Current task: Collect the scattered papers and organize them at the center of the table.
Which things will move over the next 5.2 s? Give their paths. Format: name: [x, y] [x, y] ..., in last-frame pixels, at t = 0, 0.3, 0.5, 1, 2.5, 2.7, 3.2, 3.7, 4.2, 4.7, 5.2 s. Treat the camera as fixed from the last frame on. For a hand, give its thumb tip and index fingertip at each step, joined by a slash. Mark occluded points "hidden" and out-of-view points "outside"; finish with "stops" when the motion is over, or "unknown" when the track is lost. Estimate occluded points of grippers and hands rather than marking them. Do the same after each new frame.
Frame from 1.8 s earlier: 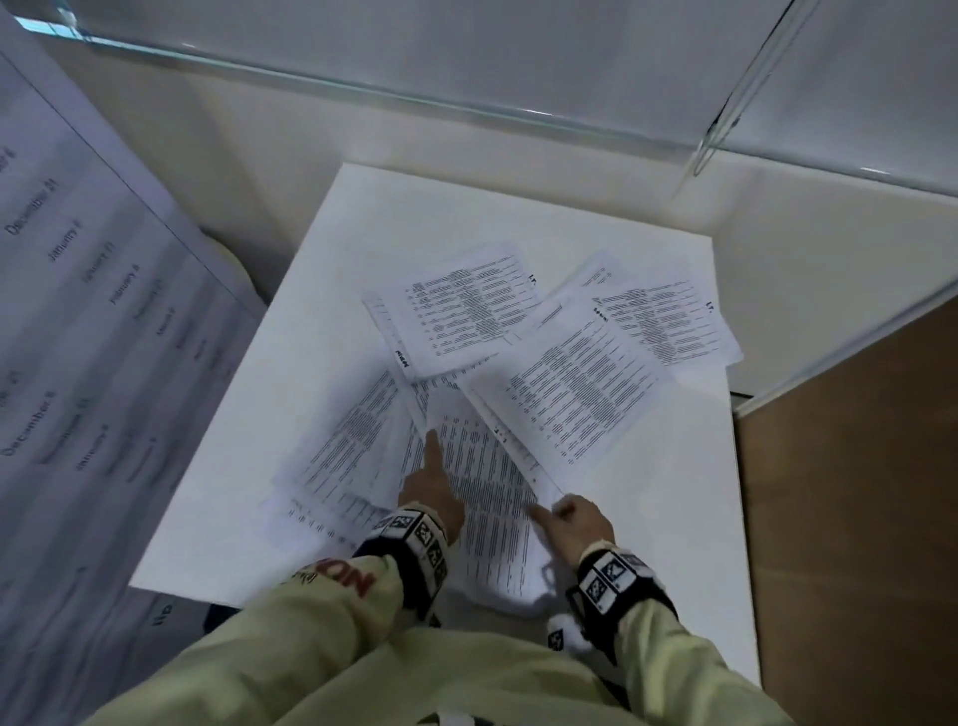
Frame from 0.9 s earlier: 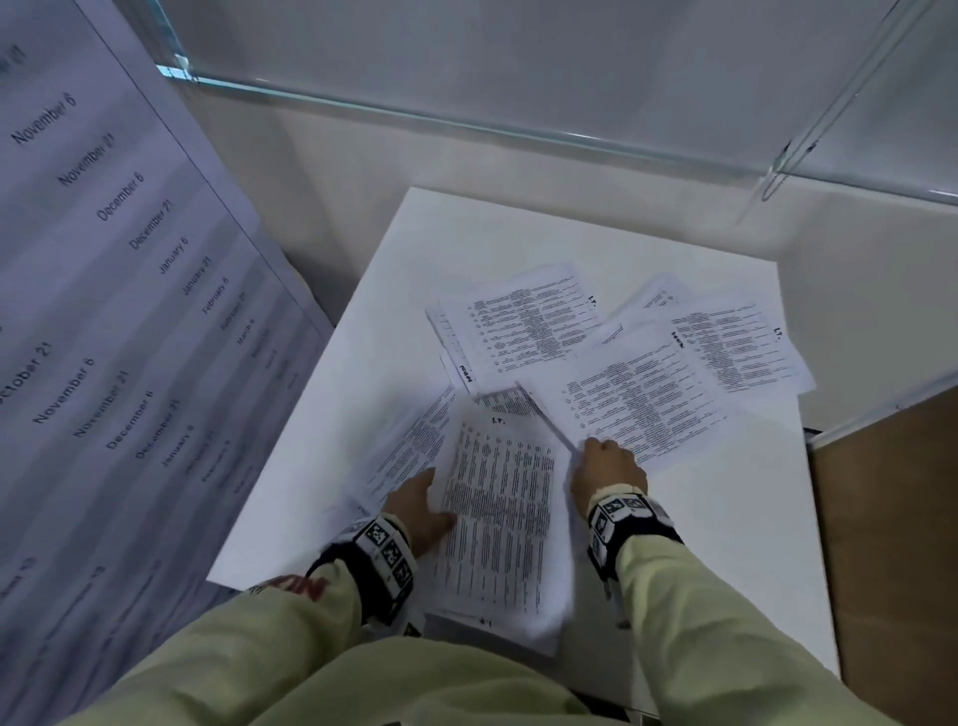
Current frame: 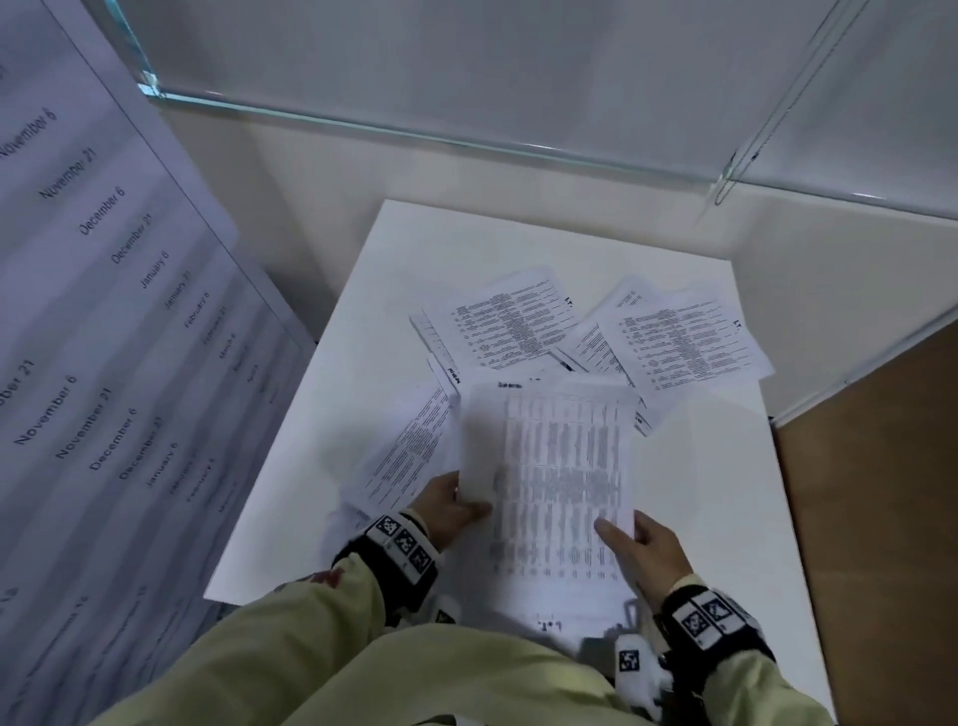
printed paper sheets: [551, 494] [655, 539] [695, 556] [710, 543] [710, 543] [710, 543] hidden hidden hidden hidden hidden
printed paper sheets: [404, 457] [424, 454] [418, 465] [405, 473] [562, 473] [567, 478] [670, 528] [693, 530] [693, 530] [693, 530] hidden
printed paper sheets: [506, 490] [506, 490] [506, 490] [506, 490] [506, 490] [506, 490] [506, 490] [482, 485] [430, 486] [602, 488] [720, 556]
printed paper sheets: hidden hidden hidden hidden hidden hidden hidden [566, 490] [566, 490] [566, 490] [522, 501]
left hand: [490, 504]/[485, 489] [435, 486]/[417, 453] [402, 497]/[369, 452] [372, 493]/[363, 475] [475, 478]/[455, 453] [507, 490]/[477, 463] [480, 484]/[442, 437] [418, 499]/[417, 487] [380, 542]/[372, 510] [446, 492]/[419, 464] [469, 509]/[446, 425]
right hand: [596, 523]/[606, 530] [696, 568]/[729, 560] [746, 555]/[782, 563] [535, 503]/[555, 496] [585, 525]/[632, 536] [586, 528]/[624, 526] [730, 580]/[752, 573] [624, 514]/[626, 514] [476, 489]/[492, 505] [665, 515]/[679, 536] [761, 606]/[795, 621]

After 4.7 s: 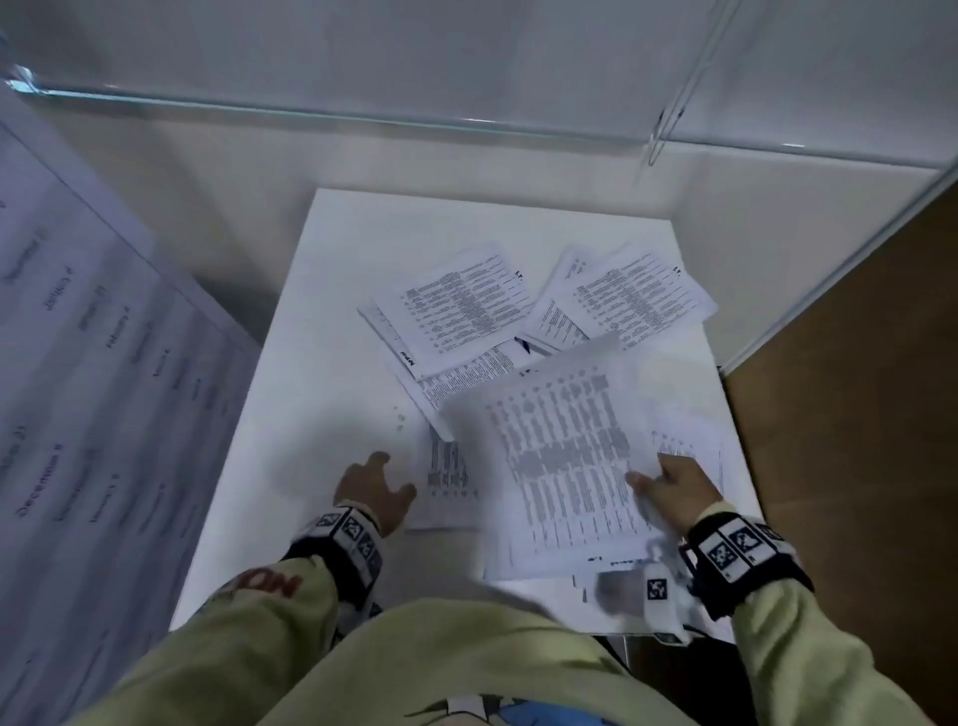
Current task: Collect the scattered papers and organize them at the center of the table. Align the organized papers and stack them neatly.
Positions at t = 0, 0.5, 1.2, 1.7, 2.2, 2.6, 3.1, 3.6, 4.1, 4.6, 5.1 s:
printed paper sheets: [561, 457] [680, 504] [688, 499] [688, 499] [688, 499] hidden hidden hidden hidden hidden hidden
printed paper sheets: [446, 476] [478, 483] [244, 417] [469, 456] [615, 475] [643, 483] [660, 463] [660, 463] [660, 463] hidden hidden
printed paper sheets: [457, 305] [457, 305] [457, 305] [457, 305] [457, 305] [457, 305] [460, 303] [420, 373] [394, 472] [619, 489] [670, 497]
printed paper sheets: [467, 380] [467, 380] [467, 380] [467, 380] [467, 380] [467, 380] [467, 380] [467, 380] [467, 380] [471, 390] [471, 468]
left hand: [413, 483]/[383, 459] [439, 496]/[406, 416] [233, 520]/[214, 505] [425, 493]/[417, 472] [545, 502]/[522, 503] [432, 381]/[410, 369] [440, 368]/[431, 373] [343, 392]/[304, 373] [356, 404]/[374, 378] [460, 459]/[446, 423] [418, 499]/[399, 489]
right hand: [627, 473]/[641, 491] [723, 543]/[754, 552] [429, 454]/[441, 455] [516, 446]/[548, 460] [674, 478]/[677, 481] [688, 442]/[718, 449] [562, 447]/[574, 449] [561, 436]/[572, 438] [441, 444]/[447, 424] [684, 462]/[677, 472] [613, 457]/[635, 438]

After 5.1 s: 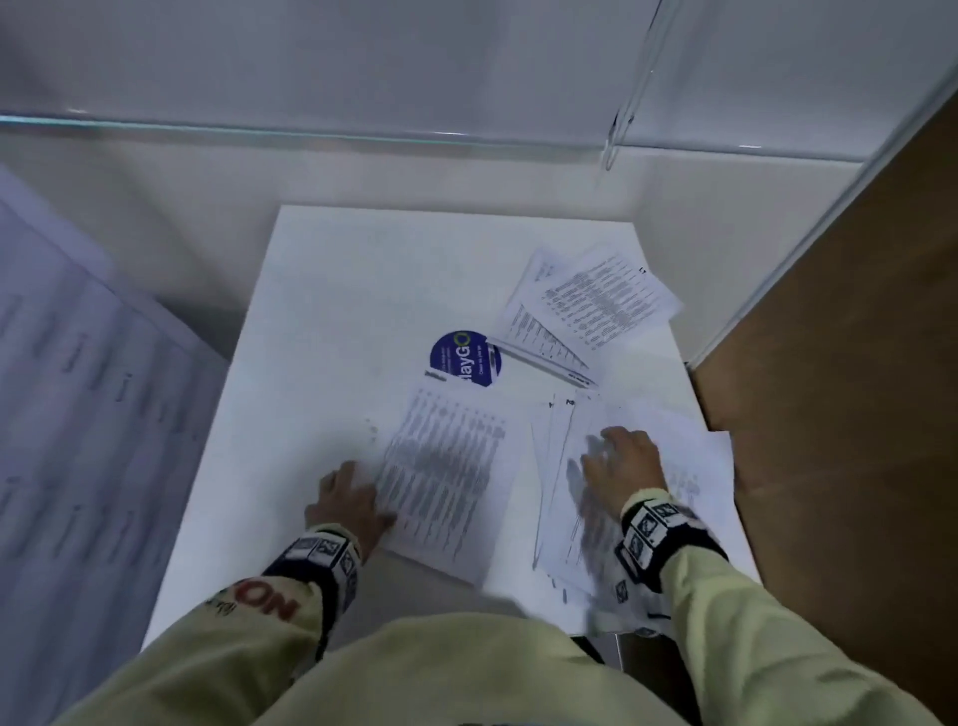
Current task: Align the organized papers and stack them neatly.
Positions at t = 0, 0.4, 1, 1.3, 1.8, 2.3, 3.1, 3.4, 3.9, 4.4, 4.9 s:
printed paper sheets: [446, 476] [416, 471] [584, 438] [610, 471] [596, 485] [596, 485] [596, 485] hidden hidden hidden hidden
printed paper sheets: [596, 301] [596, 301] [596, 301] [596, 301] [593, 299] [511, 302] [532, 403] [606, 467] [560, 457] [494, 444] [492, 461]
left hand: [394, 511]/[376, 502] [374, 514]/[339, 454] [526, 486]/[537, 457] [501, 482]/[481, 450] [445, 483]/[427, 432] [432, 412]/[417, 415] [471, 472]/[471, 437] [522, 480]/[491, 452] [518, 469]/[477, 455] [467, 467]/[410, 464] [441, 482]/[424, 455]
right hand: [586, 457]/[607, 437] [442, 492]/[480, 443] [594, 441]/[625, 454] [651, 479]/[694, 475] [558, 391]/[582, 363] [552, 366]/[531, 339] [583, 442]/[605, 432] [642, 487]/[650, 487] [583, 501]/[617, 475] [507, 482]/[557, 474] [533, 491]/[567, 480]

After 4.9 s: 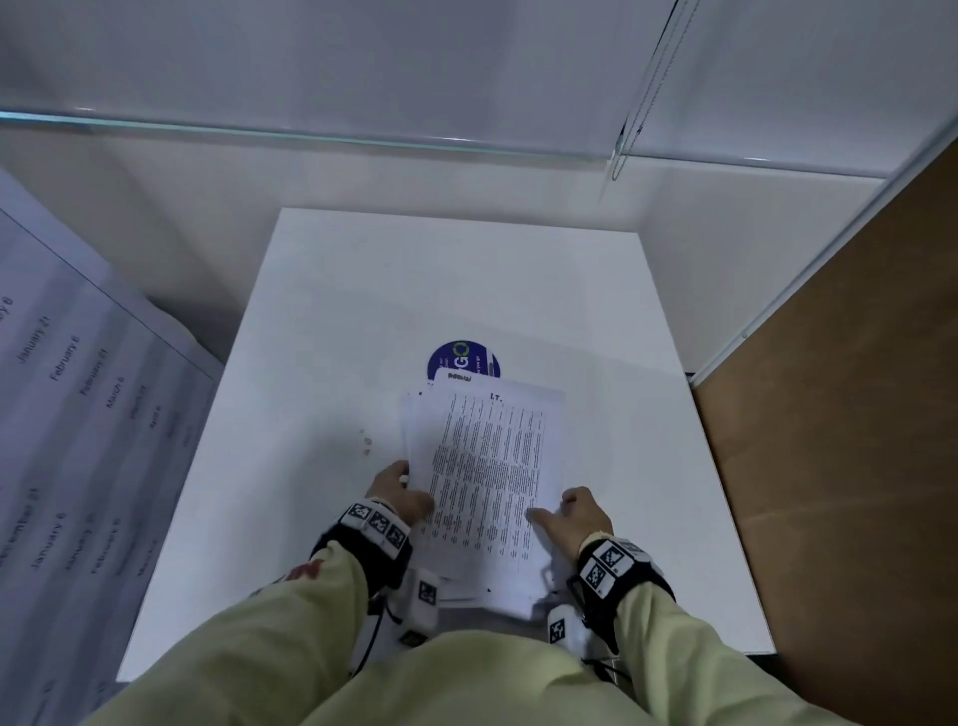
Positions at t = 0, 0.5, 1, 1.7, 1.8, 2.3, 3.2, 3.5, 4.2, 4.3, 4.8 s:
printed paper sheets: [486, 476] [480, 400] [461, 417] [484, 439] [484, 439] [484, 426] [471, 428] [471, 414] [454, 439] stops
left hand: [434, 499]/[418, 470] [405, 437]/[379, 373] [403, 415]/[368, 368] [435, 409]/[411, 385] [422, 410]/[415, 391] [415, 425]/[401, 390] [417, 439]/[403, 410] [410, 445]/[407, 421] [406, 493]/[382, 474] [399, 504]/[381, 484] [385, 513]/[383, 504]
right hand: [527, 509]/[563, 498] [528, 416]/[541, 396] [530, 436]/[542, 421] [536, 457]/[542, 439] [533, 454]/[537, 437] [525, 453]/[529, 441] [509, 461]/[516, 459] [515, 462]/[535, 480] [513, 530]/[526, 519] [512, 523]/[528, 518] [525, 520]/[526, 526]

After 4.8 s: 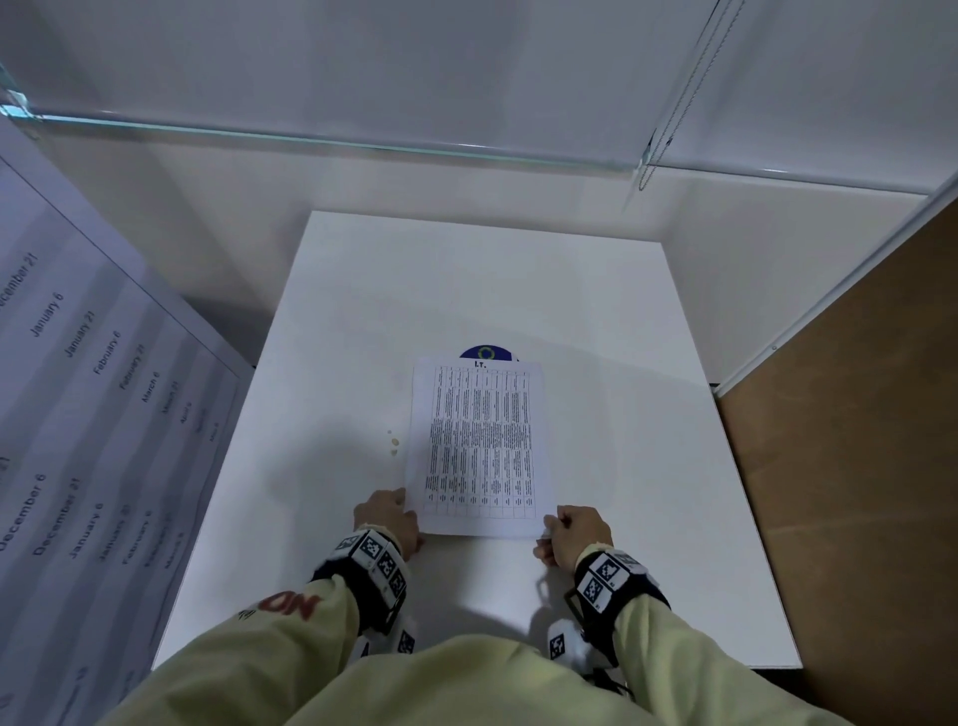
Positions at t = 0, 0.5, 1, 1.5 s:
left hand: [413, 513]/[409, 504] [426, 522]/[403, 503] [463, 477]/[462, 419] [468, 488]/[465, 414]
right hand: [550, 525]/[553, 531] [557, 523]/[558, 543] [491, 475]/[500, 421] [490, 487]/[488, 420]

